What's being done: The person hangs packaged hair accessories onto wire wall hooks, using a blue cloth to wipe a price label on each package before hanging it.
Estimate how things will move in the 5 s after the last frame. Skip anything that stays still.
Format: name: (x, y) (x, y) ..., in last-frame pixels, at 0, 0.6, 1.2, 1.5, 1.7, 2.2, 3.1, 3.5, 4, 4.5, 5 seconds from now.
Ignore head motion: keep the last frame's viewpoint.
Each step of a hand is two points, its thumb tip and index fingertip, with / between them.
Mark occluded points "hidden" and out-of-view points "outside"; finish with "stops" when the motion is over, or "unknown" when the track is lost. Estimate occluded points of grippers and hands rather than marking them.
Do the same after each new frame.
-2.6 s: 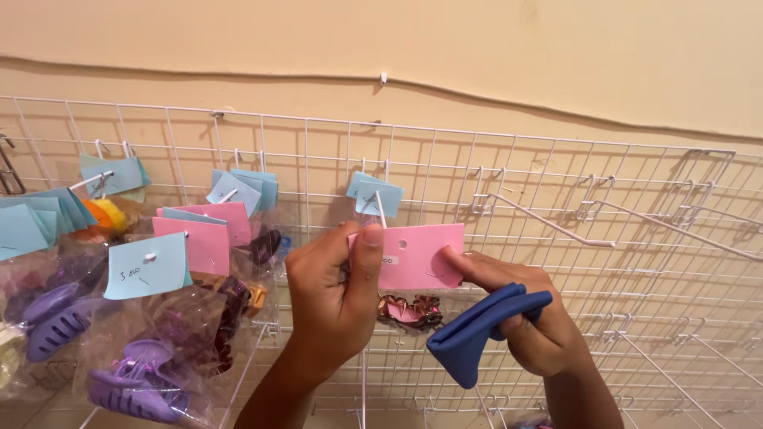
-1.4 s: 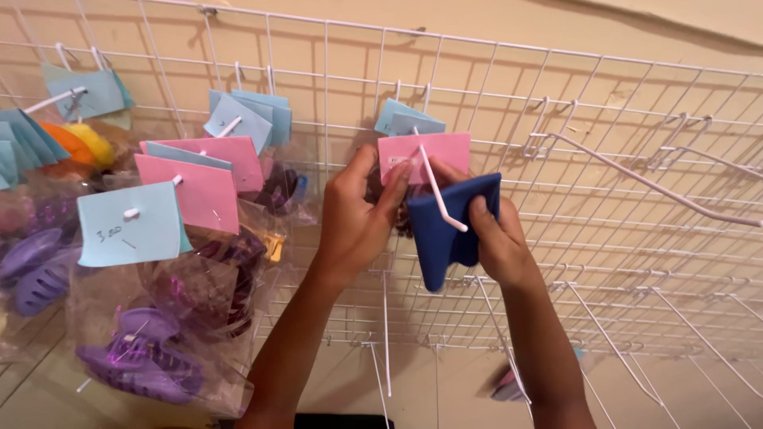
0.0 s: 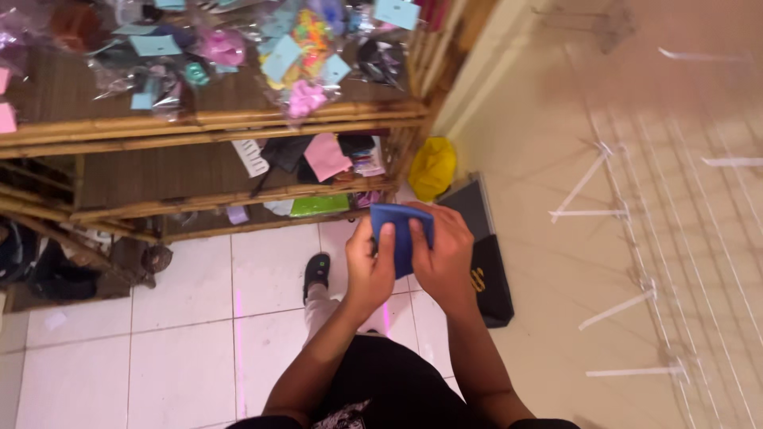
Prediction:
folded blue cloth: (401, 236) (301, 157) (335, 130) (329, 168) (350, 212) (402, 242) (477, 358) (514, 402) outside outside outside
pink flower clip package with light blue card: (306, 100) (306, 100) (313, 105) (314, 119) (330, 159) (368, 187) (498, 314) (529, 355) (539, 374) (547, 419) outside
left hand: (394, 227)/(398, 218) (311, 143)/(301, 126) (288, 100)/(284, 98) (266, 97)/(259, 104) (269, 125)/(265, 127) (341, 150)/(336, 153) (532, 294)/(543, 316) (578, 329)/(589, 361) (561, 347)/(573, 372) (571, 408)/outside outside
right hand: (412, 220)/(409, 210) (311, 142)/(309, 142) (346, 110)/(343, 98) (342, 151)/(329, 149) (376, 200)/(354, 195) (439, 234)/(405, 216) (507, 384)/(495, 346) (539, 425)/(525, 391) outside outside outside

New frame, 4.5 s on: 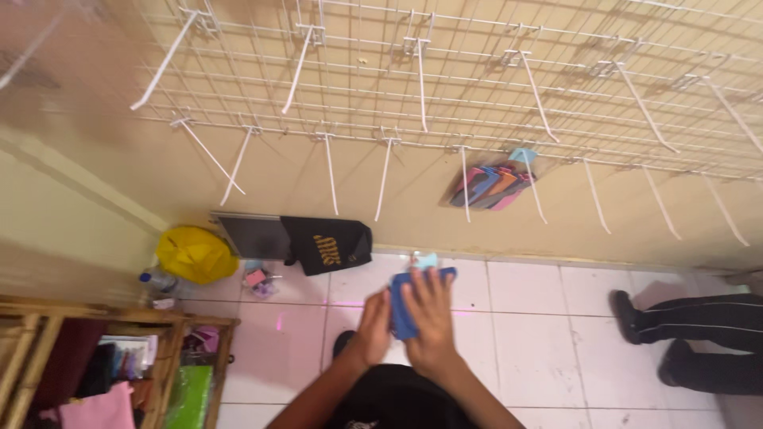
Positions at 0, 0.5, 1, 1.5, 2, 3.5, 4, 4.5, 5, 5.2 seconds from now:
folded blue cloth: (415, 300) (437, 316) (439, 329) (451, 308) (410, 317) (424, 318) (421, 317) (411, 289) (392, 275) (400, 268)
pink flower clip package with light blue card: (405, 298) (406, 345) (414, 338) (416, 353) (390, 326) (390, 356) (396, 359) (383, 339) (372, 320) (364, 304)
left hand: (384, 288)/(413, 276) (391, 303)/(436, 306) (412, 302)/(450, 287) (413, 313)/(444, 300) (387, 284)/(424, 285) (381, 290)/(421, 306) (393, 313)/(423, 313) (393, 321)/(415, 307) (382, 299)/(398, 299) (371, 284)/(390, 281)
right hand: (413, 313)/(407, 279) (419, 334)/(423, 303) (437, 339)/(441, 305) (449, 332)/(450, 289) (420, 346)/(403, 301) (428, 341)/(404, 309) (419, 349)/(401, 304) (415, 313)/(401, 269) (395, 302)/(379, 258) (401, 294)/(385, 255)

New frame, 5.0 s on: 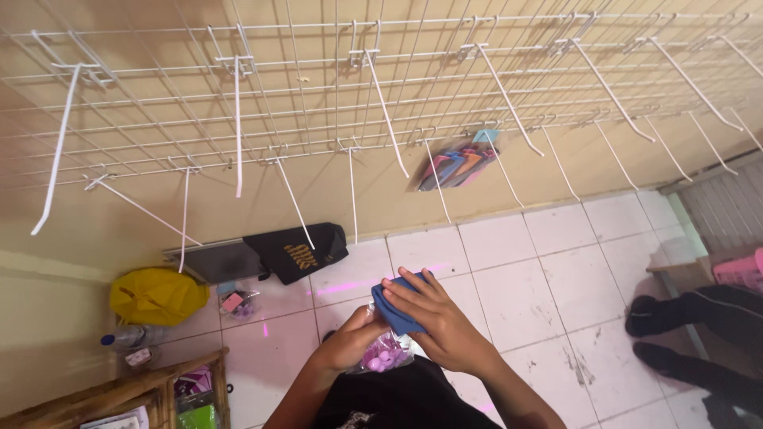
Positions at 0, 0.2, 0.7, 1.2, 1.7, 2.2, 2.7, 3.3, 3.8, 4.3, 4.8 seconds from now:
folded blue cloth: (402, 304) (408, 295) (398, 294) (389, 311) (356, 320) (366, 312) (386, 298) (393, 302) (390, 304) (355, 319) (377, 309)
pink flower clip package with light blue card: (384, 343) (374, 332) (381, 339) (355, 337) (334, 348) (346, 350) (358, 319) (368, 332) (367, 342) (349, 362) (358, 357)
left hand: (389, 320)/(403, 315) (376, 310)/(393, 301) (383, 309)/(400, 303) (353, 317)/(375, 297) (304, 296)/(354, 285) (317, 291)/(368, 291) (325, 279)/(375, 269) (337, 285)/(382, 278) (348, 294)/(385, 295) (331, 303)/(367, 298) (338, 303)/(378, 296)
right hand: (410, 329)/(386, 291) (413, 319)/(390, 286) (400, 316)/(383, 281) (398, 342)/(369, 311) (360, 364)/(332, 323) (362, 348)/(341, 307) (384, 332)/(362, 290) (391, 334)/(371, 298) (385, 338)/(370, 294) (352, 359)/(334, 313) (378, 350)/(361, 297)

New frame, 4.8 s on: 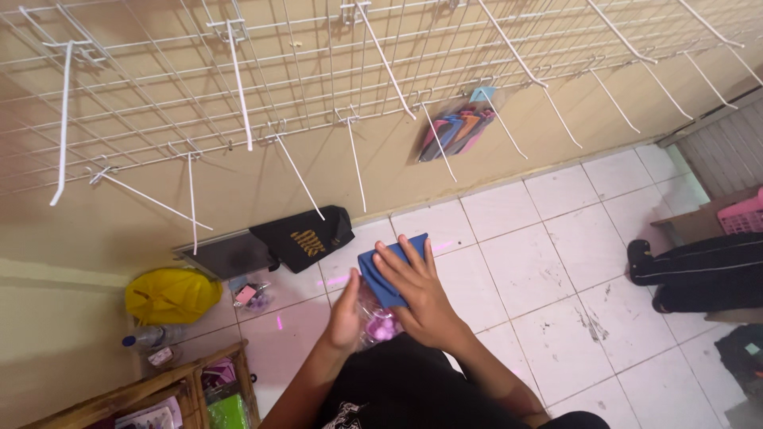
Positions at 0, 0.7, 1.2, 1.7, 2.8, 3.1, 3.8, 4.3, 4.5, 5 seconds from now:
folded blue cloth: (392, 269) (371, 296) (389, 269) (379, 315) (393, 298) (401, 287) (401, 292) (404, 245) (353, 269) (402, 300)
pink flower clip package with light blue card: (378, 318) (371, 301) (373, 287) (314, 257) (309, 298) (339, 266) (345, 274) (362, 266) (346, 246) (353, 255)
left hand: (353, 269)/(392, 259) (317, 264)/(362, 238) (356, 268)/(349, 232) (278, 243)/(264, 205) (255, 270)/(241, 215) (276, 291)/(250, 219) (285, 273)/(303, 234) (325, 270)/(347, 253) (321, 268)/(338, 238) (312, 260)/(341, 228)
right hand: (397, 309)/(375, 259) (377, 324)/(349, 296) (397, 277)/(376, 249) (386, 319)/(371, 325) (413, 259)/(375, 275) (425, 249)/(390, 262) (424, 253)/(391, 262) (404, 257)/(396, 221) (368, 289)/(345, 251) (421, 295)/(397, 302)

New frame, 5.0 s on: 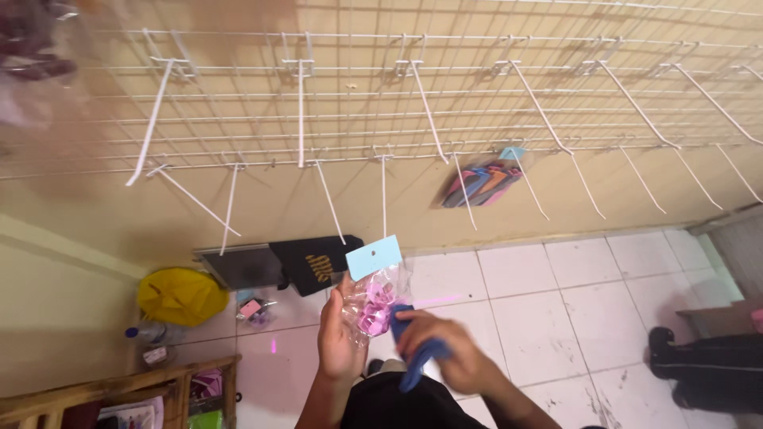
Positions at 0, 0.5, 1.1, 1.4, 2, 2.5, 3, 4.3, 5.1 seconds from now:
folded blue cloth: (417, 346) (416, 306) (448, 332) (454, 323) (481, 326) (448, 358) (438, 353) (465, 345) (516, 321)
pink flower clip package with light blue card: (376, 292) (410, 314) (437, 326) (440, 326) (438, 344) (440, 348) (427, 345) (463, 327) (447, 352)
left hand: (336, 290)/(368, 264) (385, 308)/(409, 303) (410, 326)/(426, 309) (410, 316)/(428, 293) (410, 328)/(426, 304) (418, 349)/(437, 323) (402, 343)/(418, 320) (432, 323)/(458, 308) (415, 333)/(438, 310)
right hand: (438, 344)/(413, 347) (416, 337)/(401, 291) (443, 361)/(433, 317) (441, 354)/(435, 312) (487, 343)/(480, 310) (442, 385)/(436, 342) (440, 376)/(426, 336) (455, 365)/(451, 332) (518, 336)/(510, 299)

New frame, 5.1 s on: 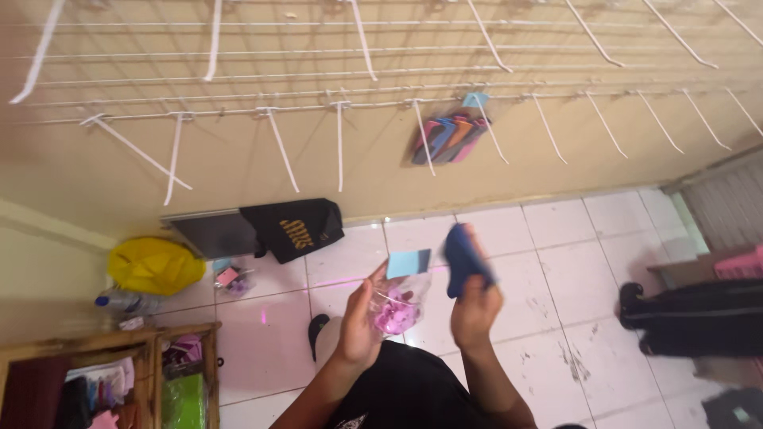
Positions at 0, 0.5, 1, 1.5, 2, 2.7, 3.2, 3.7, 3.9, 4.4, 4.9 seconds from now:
folded blue cloth: (466, 262) (398, 276) (404, 243) (349, 269) (316, 230) (345, 257) (345, 213) (398, 240) (306, 277) (318, 252) (334, 248)
pink flower clip package with light blue card: (398, 297) (389, 311) (388, 295) (359, 249) (313, 227) (286, 238) (334, 206) (340, 227) (339, 229) (332, 246) (325, 266)
left hand: (364, 278)/(392, 257) (366, 278)/(403, 269) (341, 271)/(400, 235) (271, 264)/(352, 213) (239, 249)/(309, 183) (243, 209)/(287, 188) (308, 211)/(338, 181) (309, 224)/(329, 193) (308, 238)/(332, 207) (275, 251)/(325, 228) (270, 257)/(328, 221)
right hand: (466, 277)/(461, 240) (392, 304)/(387, 266) (394, 285)/(380, 246) (356, 299)/(330, 270) (330, 252)/(305, 236) (356, 277)/(333, 265) (354, 244)/(340, 203) (412, 243)/(390, 224) (338, 273)/(328, 248) (311, 280)/(298, 236) (323, 292)/(311, 251)

